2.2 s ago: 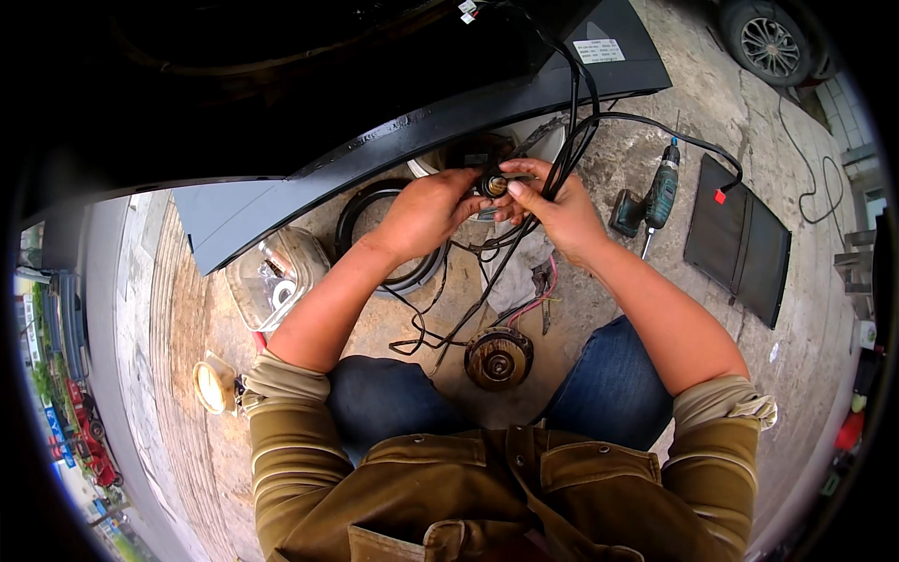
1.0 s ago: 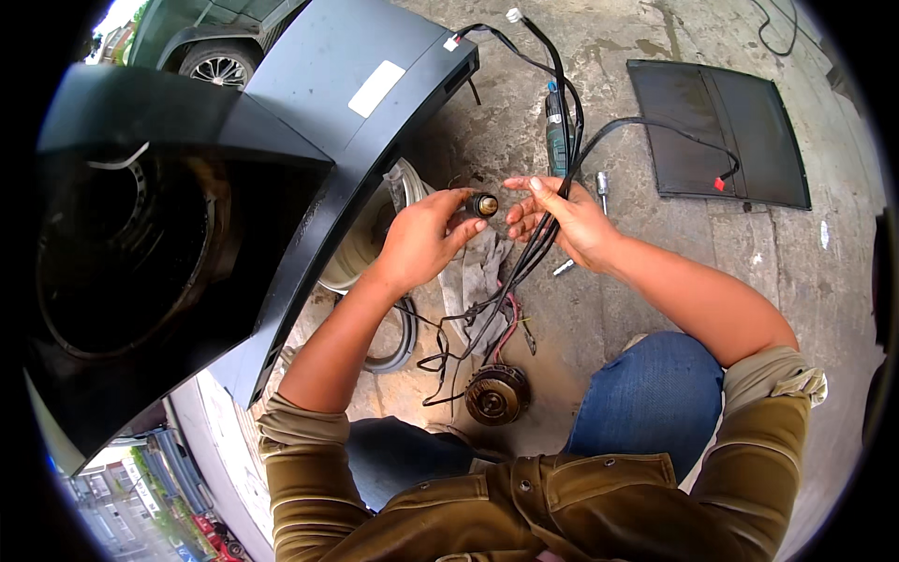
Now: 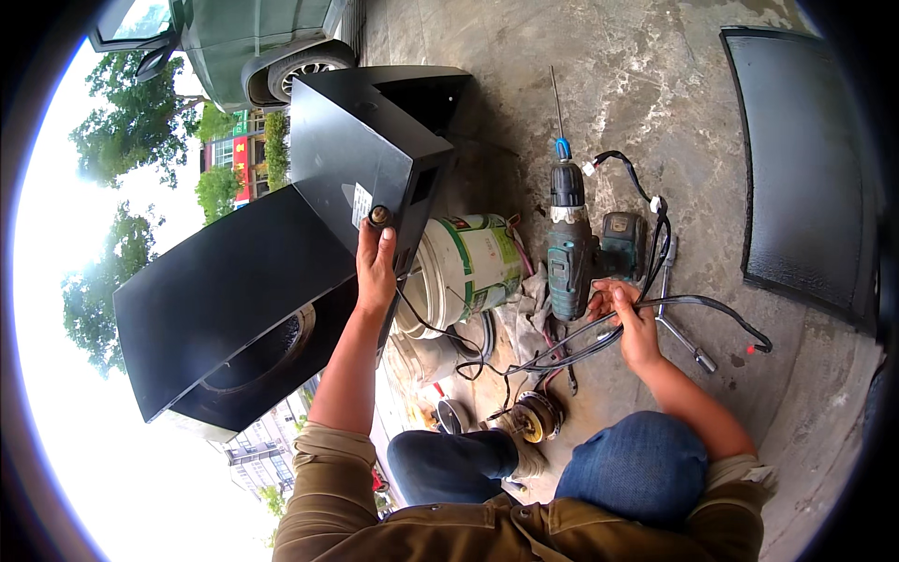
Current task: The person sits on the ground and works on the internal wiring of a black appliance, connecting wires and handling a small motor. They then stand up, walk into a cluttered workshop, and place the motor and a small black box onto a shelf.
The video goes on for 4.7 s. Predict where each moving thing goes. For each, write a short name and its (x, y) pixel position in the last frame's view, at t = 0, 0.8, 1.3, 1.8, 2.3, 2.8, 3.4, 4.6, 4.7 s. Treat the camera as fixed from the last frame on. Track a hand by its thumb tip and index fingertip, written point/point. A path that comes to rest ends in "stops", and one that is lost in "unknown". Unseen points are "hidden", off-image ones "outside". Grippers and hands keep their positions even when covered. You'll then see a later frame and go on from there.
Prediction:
black power cord with round plug: (379, 218) (467, 287) (467, 394) (440, 389) (423, 379) (428, 373) (437, 342) (448, 349) (448, 350)
bundle of black wires with connectors: (632, 305) (602, 337) (506, 367) (476, 370) (482, 372) (472, 378) (512, 342) (503, 345) (502, 346)
left hand: (388, 227)/(385, 212) (460, 303)/(468, 270) (436, 387)/(460, 370) (435, 404)/(442, 391) (415, 387)/(419, 375) (430, 376)/(435, 366) (311, 318)/(312, 302) (456, 366)/(451, 330) (457, 366)/(454, 331)
right hand: (620, 288)/(598, 287) (572, 328)/(556, 315) (480, 355)/(484, 340) (454, 357)/(454, 335) (461, 357)/(461, 339) (452, 368)/(451, 346) (473, 346)/(476, 320) (483, 328)/(483, 307) (482, 328)/(481, 308)

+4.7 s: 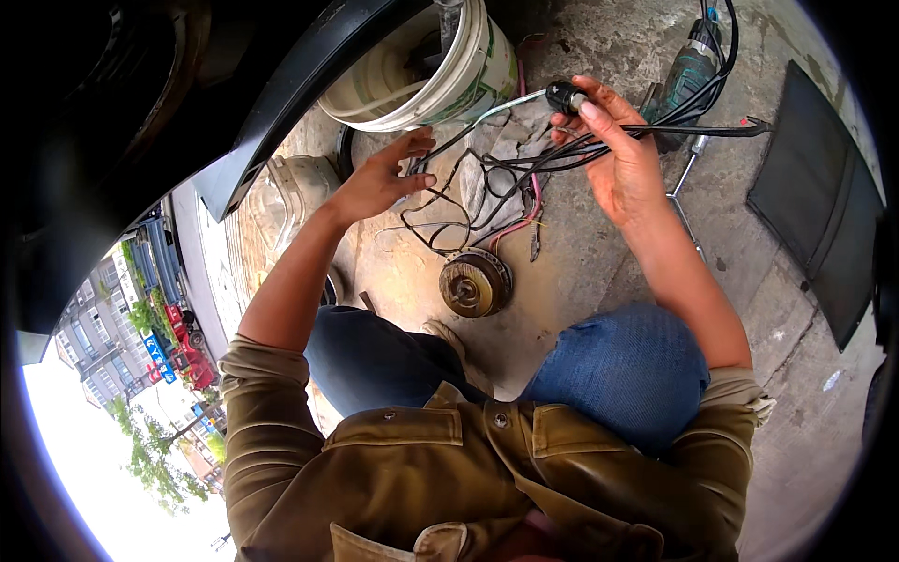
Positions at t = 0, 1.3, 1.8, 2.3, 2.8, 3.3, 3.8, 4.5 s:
black power cord with round plug: (447, 145) (376, 189) (302, 207) (283, 228) (251, 336) (274, 377) (282, 404) (267, 336)
bundle of black wires with connectors: (597, 146) (577, 159) (582, 158) (565, 157) (601, 138) (539, 119) (470, 134) (379, 206)
left hand: (434, 182)/(427, 132) (411, 226)/(404, 222) (328, 221)/(321, 216) (296, 241)/(293, 238) (254, 342)/(255, 337) (276, 375)/(282, 377) (252, 405)/(255, 419) (343, 268)/(314, 237)
right hand: (585, 109)/(575, 86) (565, 116)/(561, 92) (558, 116)/(560, 90) (571, 113)/(568, 96) (634, 99)/(620, 90) (541, 45)/(528, 42) (441, 69)/(441, 62) (335, 145)/(338, 144)

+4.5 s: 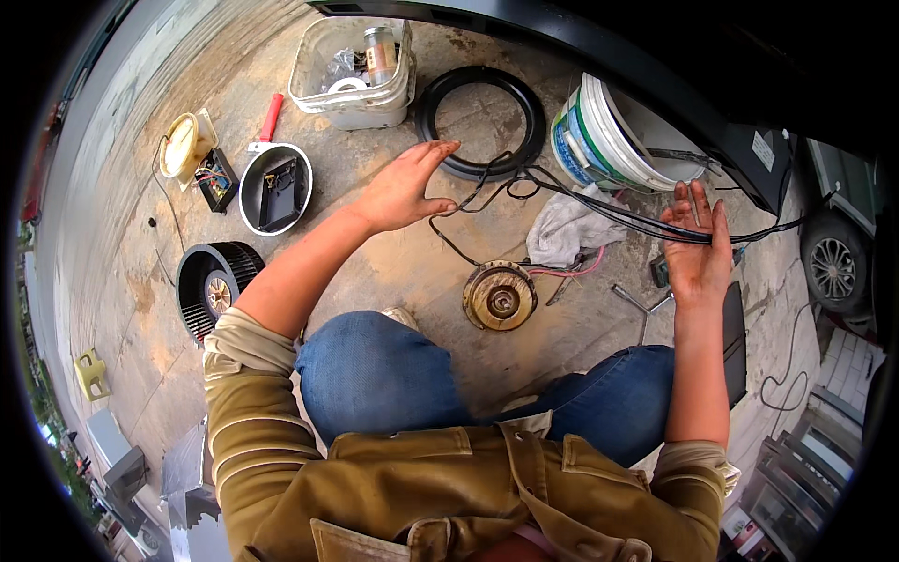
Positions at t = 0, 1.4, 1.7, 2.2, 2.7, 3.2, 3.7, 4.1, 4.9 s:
bundle of black wires with connectors: (653, 228) (640, 161) (613, 163) (647, 185) (718, 219) (745, 264) (755, 289) (757, 276) (741, 272)
left hand: (447, 206)/(452, 147) outside (544, 39)/(586, 33) (597, 138)/(604, 121) (586, 193)/(603, 170) (479, 308)/(491, 278) (479, 308)/(483, 285) (500, 291)/(521, 280) (547, 284)/(566, 270)
right hand: (717, 205)/(691, 185) (724, 214)/(702, 196) (728, 213)/(704, 201) (689, 214)/(660, 198) (764, 259)/(759, 247) (788, 326)/(786, 313) (773, 302)/(770, 288) stops

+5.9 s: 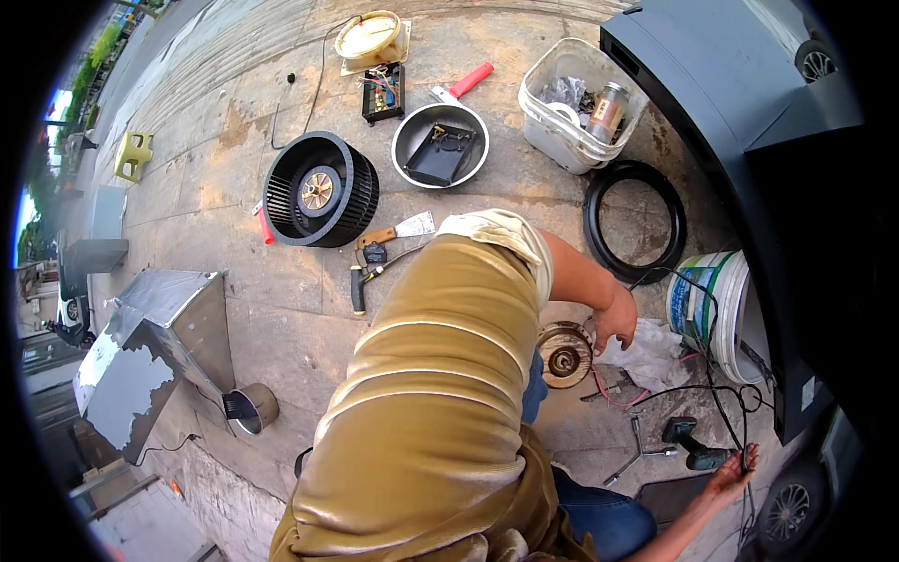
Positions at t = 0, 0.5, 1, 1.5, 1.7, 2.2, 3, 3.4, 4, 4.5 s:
bundle of black wires with connectors: (737, 429) (729, 417) (724, 430) (734, 416) (732, 409) (735, 416) (730, 419) (732, 405) (705, 368) (683, 364)
open black box with circuit board: (382, 91) (376, 91) (382, 98) (439, 115) (495, 232) (495, 253) (509, 250) (495, 254) (513, 247) (646, 278)
small black capacitor: (375, 253) (375, 253) (375, 253) (375, 253) (375, 253) (377, 257) (468, 247) (519, 242) (522, 231) hidden
left hand: (597, 352)/(619, 346) (397, 111)/(383, 103) (404, 121)/(389, 122) (418, 155)/(408, 152) (464, 265)/(458, 257) (376, 258)/(383, 235) (508, 263)/(522, 240) (465, 273)/(456, 234) (494, 285)/(489, 228) (598, 323)/(641, 239)
right hand: (755, 466)/(757, 451) (753, 458)/(755, 443) (749, 464)/(750, 452) (755, 447)/(756, 434) (756, 438)/(757, 426) (755, 447)/(757, 433) (747, 449)/(750, 435) (756, 439)/(759, 424) (752, 395)/(745, 377) (742, 384)/(734, 357)

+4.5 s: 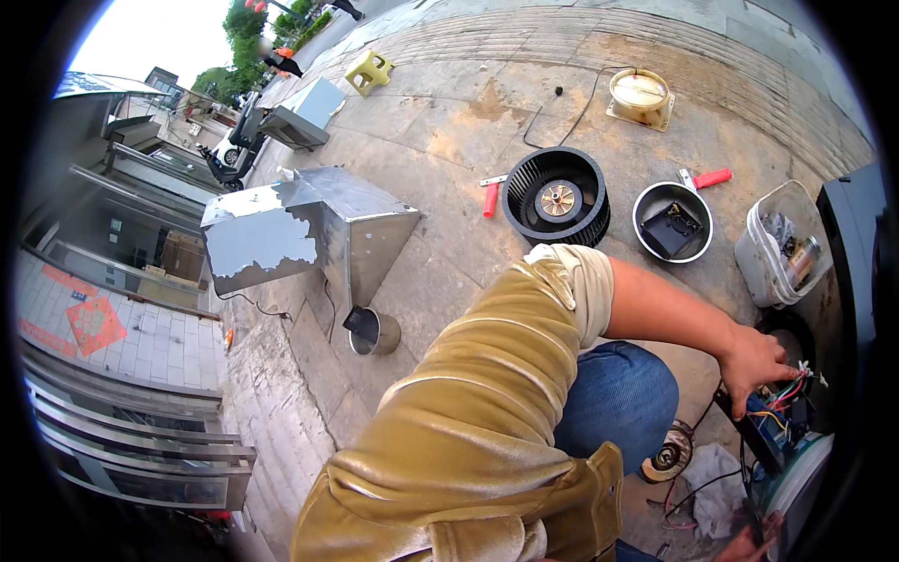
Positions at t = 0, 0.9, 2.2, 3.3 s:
bundle of black wires with connectors: (749, 506) (730, 513) outside outside
open black box with circuit board: (773, 414) (778, 510) hidden hidden
left hand: (733, 425)/(788, 378) (764, 497)/(820, 477) outside unknown
right hand: (774, 545)/(782, 522) (762, 545)/(763, 523) unknown

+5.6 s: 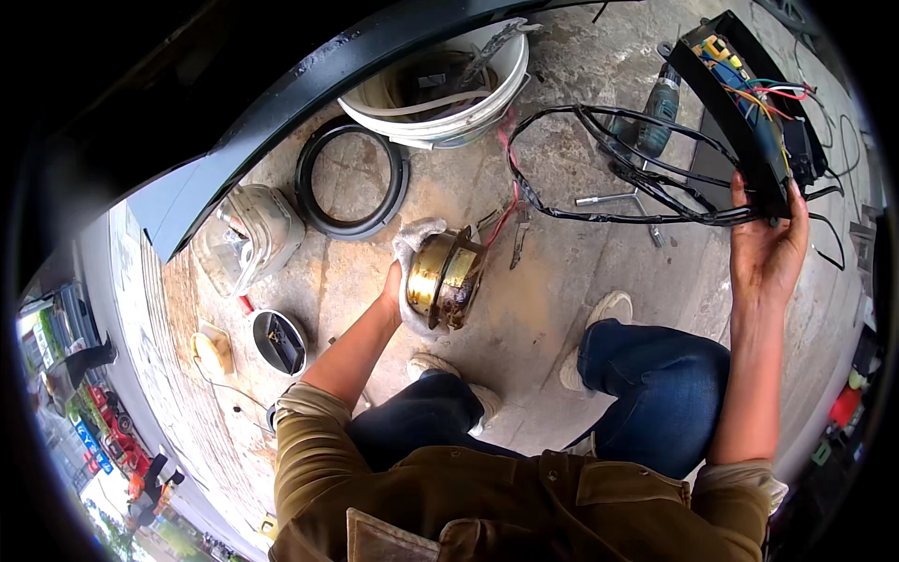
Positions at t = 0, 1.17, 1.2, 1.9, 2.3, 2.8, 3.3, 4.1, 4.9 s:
round brass electric motor: (445, 280) hidden hidden outside outside outside hidden hidden hidden
dirty white rag: (412, 260) hidden hidden hidden hidden outside hidden hidden hidden

